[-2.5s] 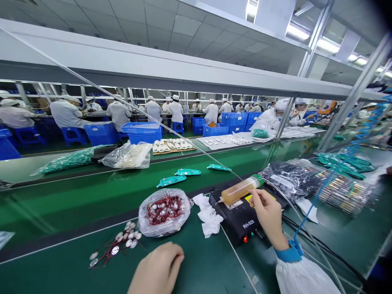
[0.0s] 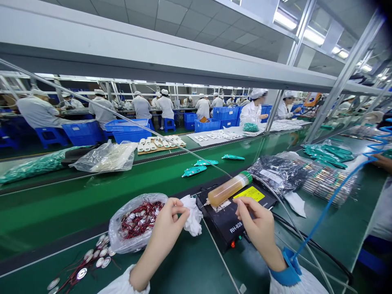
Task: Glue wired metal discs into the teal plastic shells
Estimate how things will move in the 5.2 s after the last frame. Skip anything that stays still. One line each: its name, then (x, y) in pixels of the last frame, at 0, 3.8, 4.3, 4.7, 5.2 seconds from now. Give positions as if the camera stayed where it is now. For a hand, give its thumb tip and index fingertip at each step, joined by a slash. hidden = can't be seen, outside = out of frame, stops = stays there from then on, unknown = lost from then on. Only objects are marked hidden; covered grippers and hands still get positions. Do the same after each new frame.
glue syringe with green cap: (229, 189) (229, 189) (231, 190) (227, 200) (219, 224)
right hand: (239, 203)/(233, 204) (239, 185)/(244, 194) (234, 174)/(236, 170) unknown

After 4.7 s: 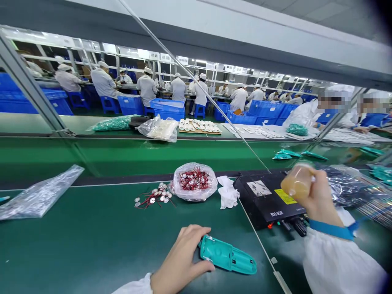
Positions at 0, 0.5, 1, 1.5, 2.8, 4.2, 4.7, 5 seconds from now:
glue syringe with green cap: (270, 185) (272, 197) (259, 209) (259, 209) (252, 212) stops
left hand: (215, 270)/(213, 233) (217, 274)/(213, 243) (220, 274)/(214, 246) stops

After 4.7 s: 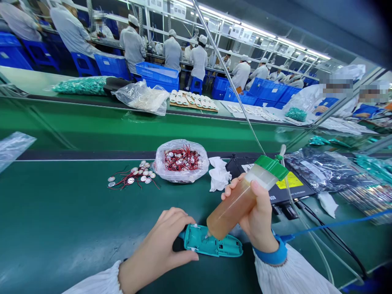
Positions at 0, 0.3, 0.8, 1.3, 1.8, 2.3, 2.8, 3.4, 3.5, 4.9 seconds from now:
glue syringe with green cap: (244, 199) (246, 199) (249, 197) (246, 199) (245, 199) (247, 198) (250, 197) (258, 203) (260, 206) (260, 218)
left hand: (200, 260)/(197, 232) (200, 258)/(197, 232) (200, 256)/(198, 231) (202, 258)/(197, 232) (201, 258)/(198, 231) (201, 258)/(198, 232) (200, 258)/(197, 231) (202, 261)/(198, 232) (202, 262)/(198, 232) (203, 268)/(198, 233)
right hand: (253, 181)/(241, 180) (256, 181)/(244, 179) (259, 179)/(246, 178) (254, 181)/(243, 180) (253, 181)/(242, 180) (255, 182)/(244, 181) (256, 183)/(246, 181) (262, 198)/(250, 187) (263, 200)/(250, 188) (254, 227)/(241, 203)

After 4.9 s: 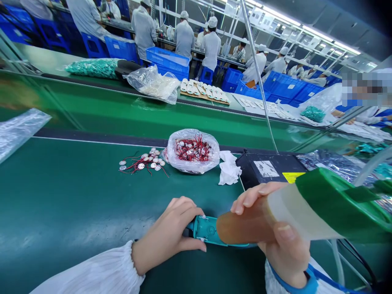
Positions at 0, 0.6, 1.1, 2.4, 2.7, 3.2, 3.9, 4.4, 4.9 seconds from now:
glue syringe with green cap: (288, 214) (277, 207) (276, 203) (278, 202) (278, 202) (283, 200) (289, 204) (296, 208) (296, 200)
right hand: (281, 222)/(263, 196) (280, 207)/(260, 191) (281, 198)/(263, 185) (280, 195)/(264, 185) (281, 195)/(263, 185) (283, 195)/(265, 184) (290, 204)/(272, 189) (294, 212)/(271, 195) (306, 194)/(281, 183)

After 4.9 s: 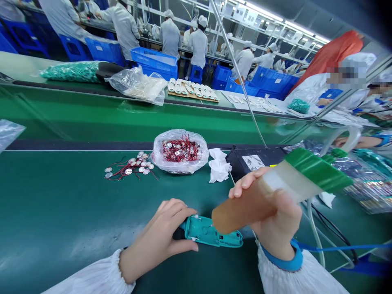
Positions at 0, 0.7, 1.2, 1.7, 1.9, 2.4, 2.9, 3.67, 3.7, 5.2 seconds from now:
glue syringe with green cap: (274, 194) (285, 183) (286, 183) (279, 183) (278, 183) (276, 181) (276, 180) (278, 180) stops
metal disc with wires: hidden hidden hidden hidden hidden hidden (175, 202) (209, 231) (209, 232) (206, 230)
left hand: (202, 252)/(200, 217) (179, 248)/(185, 206) (117, 222)/(123, 224) (142, 168)/(140, 171) (141, 168)/(140, 170) (142, 169)/(143, 168) (172, 203)/(172, 204) (202, 229)/(208, 237) (201, 229)/(208, 236) (200, 243)/(207, 219)
right hand: (280, 187)/(261, 178) (316, 162)/(289, 164) (307, 165)/(287, 167) (300, 165)/(282, 165) (302, 162)/(281, 165) (301, 160)/(281, 163) (305, 159)/(281, 163) stops

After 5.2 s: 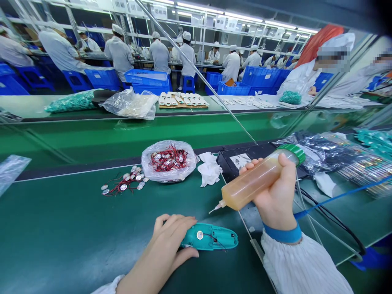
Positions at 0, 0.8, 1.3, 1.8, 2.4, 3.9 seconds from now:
glue syringe with green cap: (262, 178) (266, 176) (266, 176) (268, 174) stops
teal plastic shell: (208, 237) (206, 223) (203, 226) (187, 231) (192, 235) (183, 225)
metal disc with wires: (200, 235) (198, 217) (200, 213) (190, 218) (195, 221) (186, 220)
left hand: (195, 249)/(199, 224) (188, 212)/(186, 234) (191, 205)/(186, 221) (182, 207)/(182, 217) (188, 220)/(189, 218) (175, 224)/(178, 231)
right hand: (283, 154)/(264, 161) (286, 155)/(269, 160) (288, 156)/(269, 161) (292, 158)/(272, 161) (293, 158)/(272, 161) (288, 158)/(271, 161)

